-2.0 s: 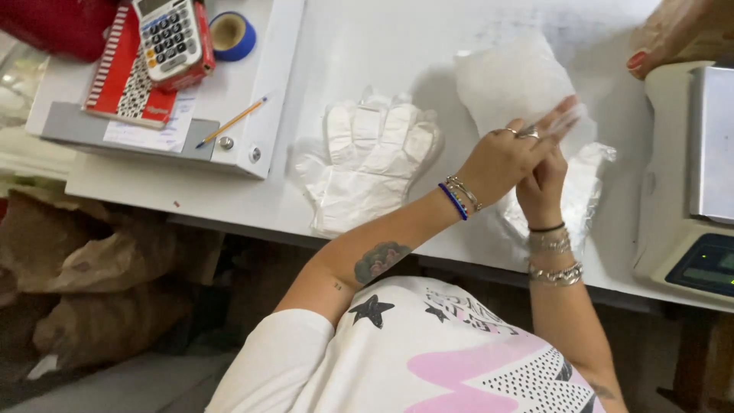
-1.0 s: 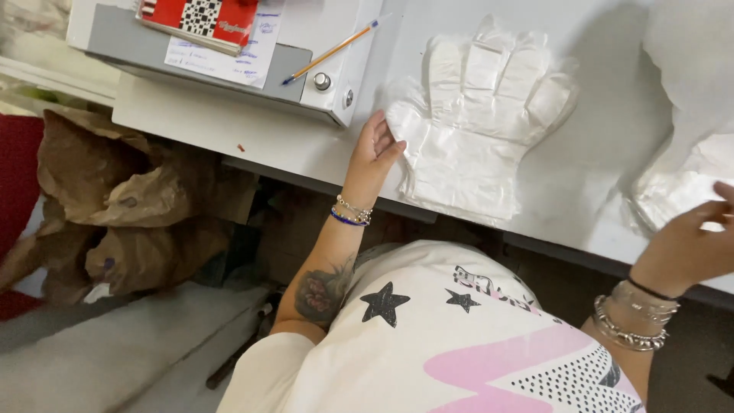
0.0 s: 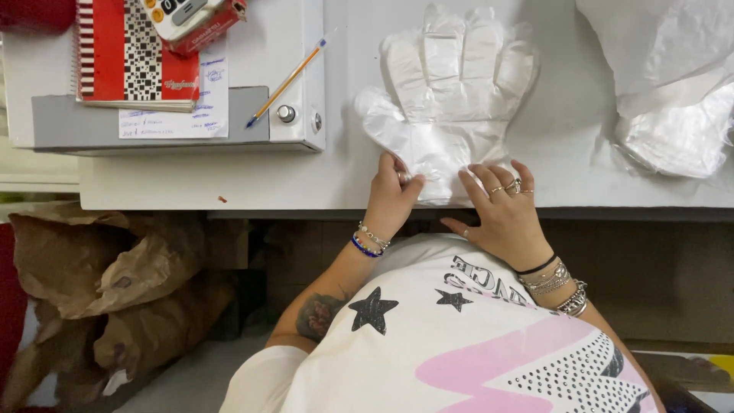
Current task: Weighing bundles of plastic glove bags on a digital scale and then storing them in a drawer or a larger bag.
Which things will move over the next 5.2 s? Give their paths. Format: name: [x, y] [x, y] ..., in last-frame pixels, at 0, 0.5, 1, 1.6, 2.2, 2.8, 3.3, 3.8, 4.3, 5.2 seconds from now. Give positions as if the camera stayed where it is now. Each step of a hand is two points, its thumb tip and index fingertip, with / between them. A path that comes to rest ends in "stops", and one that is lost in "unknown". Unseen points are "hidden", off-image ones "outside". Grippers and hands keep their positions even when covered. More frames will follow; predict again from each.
stack of disposable plastic gloves: [450, 109] [442, 142] [489, 205] [729, 389] outside outside outside outside outside outside
clear packet of folded plastic: [677, 132] [677, 132] [677, 132] [678, 111] outside outside outside outside outside outside
left hand: [419, 178]/[403, 172] [396, 203]/[399, 202] [471, 188]/[483, 179] [638, 119]/[609, 116] outside outside outside outside outside outside
right hand: [449, 210]/[461, 175] [463, 194]/[456, 188] [532, 237]/[526, 238] outside outside outside outside outside outside outside

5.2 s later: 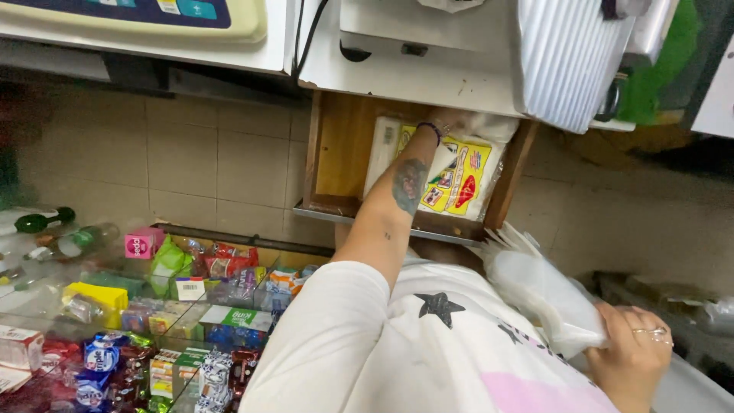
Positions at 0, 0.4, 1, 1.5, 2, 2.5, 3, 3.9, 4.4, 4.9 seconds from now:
stack of disposable plastic gloves: [541, 293] [536, 290] [416, 231] [376, 147] [365, 108] [383, 106] stops
white package with red and black print: hidden hidden hidden outside outside outside outside outside outside [401, 192]
left hand: [489, 108]/[476, 121] [476, 96]/[478, 105] [393, 148]/[423, 146] [369, 102]/[382, 100] [350, 114]/[345, 105] [379, 111]/[381, 95] [403, 200]/[402, 190] outside outside [370, 130]/[367, 112]
right hand: [610, 329]/[600, 308] [607, 332]/[599, 309] [520, 226]/[509, 225] [424, 149]/[447, 149] [425, 96]/[449, 94] [449, 98]/[459, 88] [467, 146]/[467, 129] [487, 205]/[480, 195] outside [441, 201]/[459, 182]

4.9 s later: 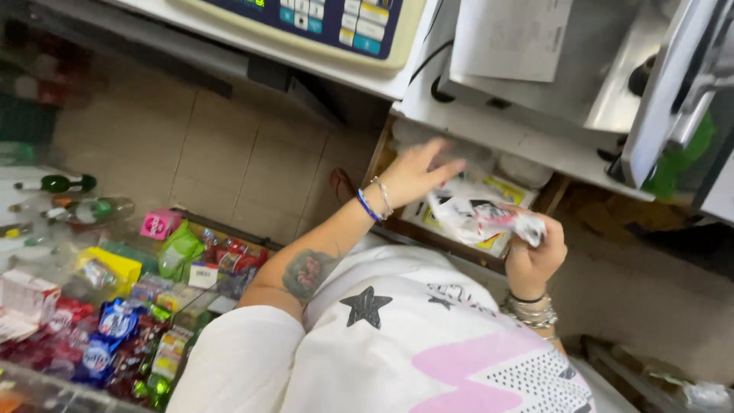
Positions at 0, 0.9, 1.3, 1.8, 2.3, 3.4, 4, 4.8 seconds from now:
white package with red and black print: [482, 218] [509, 275] [504, 281] [497, 287] [479, 278] [498, 238] [504, 180] [508, 164]
left hand: [465, 164]/[452, 149] [487, 236]/[493, 249] [478, 232]/[486, 248] [469, 235]/[476, 250] [476, 242]/[481, 253] [472, 230]/[466, 219] [456, 246]/[455, 245] [422, 212]/[417, 200]
right hand: [518, 230]/[529, 219] [534, 316]/[532, 318] [538, 329]/[537, 329] [535, 332]/[533, 323] [520, 292]/[516, 289] [567, 271]/[566, 301] [510, 197]/[520, 181] [499, 178]/[519, 165]

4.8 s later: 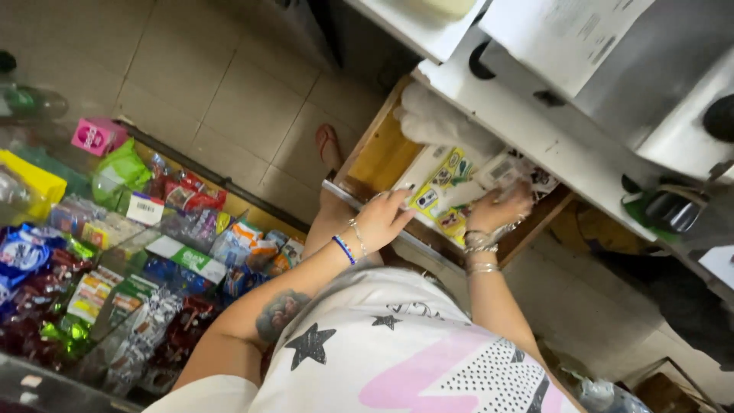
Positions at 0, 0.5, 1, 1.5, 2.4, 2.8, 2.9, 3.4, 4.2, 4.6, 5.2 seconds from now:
white package with red and black print: [518, 176] [531, 187] [536, 192] hidden hidden hidden hidden hidden hidden hidden hidden
printed sheet of white paper: [562, 32] [600, 1] [646, 11] [641, 45] stops
clear plastic glove: hidden hidden hidden hidden outside [512, 184] [511, 178] [390, 158] [264, 80] [352, 177] [247, 210]
crumpled clear plastic film: hidden hidden hidden hidden hidden hidden hidden hidden [627, 26] [456, 164] [316, 170]
left hand: [418, 213]/[414, 197] [529, 69]/[535, 32] [598, 72]/[596, 48] outside [554, 67]/[560, 52] [412, 187]/[414, 172] [418, 201]/[425, 188] [374, 161]/[380, 130] [258, 55]/[268, 33] [357, 122]/[384, 96] [286, 205]/[293, 183]
right hand: [503, 188]/[529, 179] [504, 154]/[518, 153] [496, 155]/[511, 152] [494, 155]/[508, 148] [485, 209]/[487, 194] [501, 237]/[503, 210] [500, 221]/[517, 206] [464, 170]/[458, 171] [655, 48]/[655, 36] [489, 203]/[494, 199] [313, 200]/[335, 171]

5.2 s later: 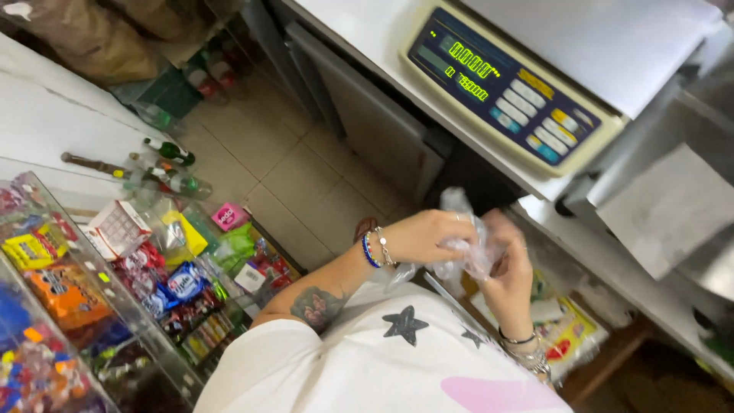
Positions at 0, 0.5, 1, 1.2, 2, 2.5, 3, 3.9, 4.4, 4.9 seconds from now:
translucent white plastic bag: outside outside outside outside [355, 8] [435, 133] [467, 242] [469, 263] [548, 338] outside
clear plastic glove: [442, 252] [375, 151] [315, 59] [292, 24] hidden hidden hidden hidden hidden hidden
crumpled clear plastic film: [476, 241] [386, 116] outside [350, 3] [366, 101] hidden hidden hidden hidden hidden
wooden drawer: [545, 321] [545, 321] [545, 321] [545, 321] [545, 321] [545, 321] [545, 321] [559, 287] [579, 281] [702, 399]
left hand: [470, 251]/[473, 241] outside outside outside outside [379, 161]/[398, 178] [437, 211]/[435, 234] [442, 252]/[443, 266] [543, 315]/[544, 335] outside
right hand: [470, 260]/[488, 243] [403, 144]/[391, 132] [349, 29]/outside outside [332, 118]/[332, 113] [400, 170]/[398, 160] [467, 351]/[486, 352] [505, 289]/[503, 291] [538, 295]/[530, 292] outside

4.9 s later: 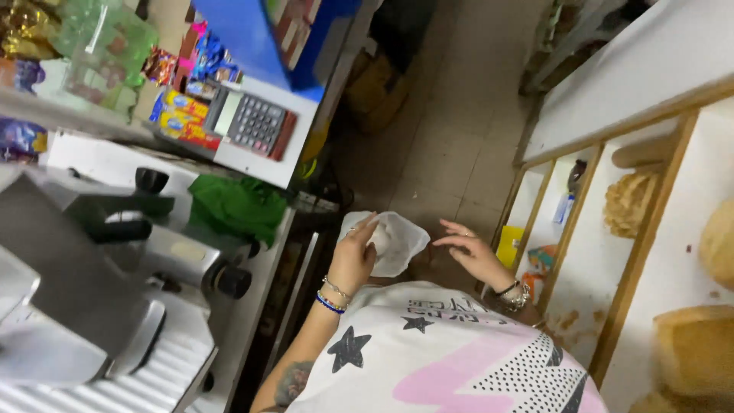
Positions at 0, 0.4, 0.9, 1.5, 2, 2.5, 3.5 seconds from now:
translucent white plastic bag: [388, 241] [481, 88] outside outside outside outside outside
left hand: [371, 249]/[379, 223] [451, 87]/[473, 73] outside outside outside unknown
right hand: [451, 251]/[433, 242] [508, 87]/[505, 86] outside outside outside outside outside

